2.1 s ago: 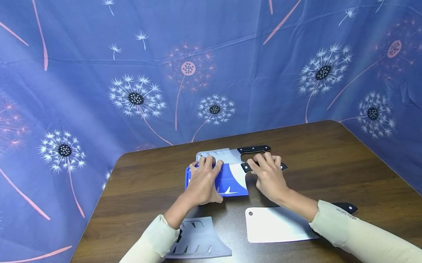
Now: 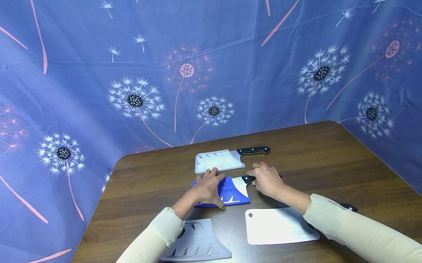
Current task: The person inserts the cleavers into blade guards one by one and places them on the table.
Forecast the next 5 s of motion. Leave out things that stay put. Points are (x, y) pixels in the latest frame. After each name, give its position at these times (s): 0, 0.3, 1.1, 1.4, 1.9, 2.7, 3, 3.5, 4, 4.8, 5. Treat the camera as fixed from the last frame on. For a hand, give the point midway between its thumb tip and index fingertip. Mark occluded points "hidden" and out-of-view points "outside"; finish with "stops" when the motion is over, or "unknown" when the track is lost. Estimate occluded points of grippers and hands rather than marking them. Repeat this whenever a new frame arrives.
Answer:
large cleaver with black handle: (288, 225) (288, 225) (288, 225) (288, 225) (288, 225) (288, 225) (288, 225) (288, 224) (288, 223) (284, 211) (282, 206)
large translucent grey blade guard: (196, 240) (196, 240) (196, 240) (196, 240) (196, 240) (196, 240) (196, 240) (200, 239) (201, 239) (201, 224) (202, 218)
left hand: (230, 193) (230, 193) (225, 196) (217, 202) (210, 211) (209, 229) (209, 234) (208, 243) (210, 243) (210, 225) (211, 220)
right hand: (256, 180) (256, 180) (262, 182) (274, 186) (289, 193) (310, 200) (314, 206) (318, 211) (322, 213) (321, 202) (321, 198)

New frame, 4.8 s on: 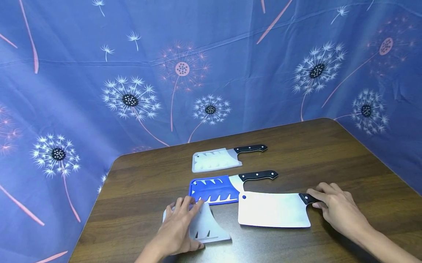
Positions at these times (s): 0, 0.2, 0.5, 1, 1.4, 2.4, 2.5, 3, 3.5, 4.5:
large cleaver with black handle: (280, 209) (278, 204) (278, 195) (273, 187) (271, 185) (271, 186) (272, 186) (268, 190) (255, 193) (243, 198)
large translucent grey blade guard: (198, 224) (199, 217) (199, 208) (199, 199) (199, 196) (198, 192) (199, 192) (200, 193) (201, 195) (219, 203)
left hand: (207, 224) (208, 218) (209, 209) (209, 200) (209, 196) (208, 193) (208, 193) (210, 194) (212, 197) (229, 204)
right hand: (317, 199) (317, 195) (318, 188) (312, 179) (314, 180) (315, 180) (317, 180) (315, 181) (300, 184) (266, 191)

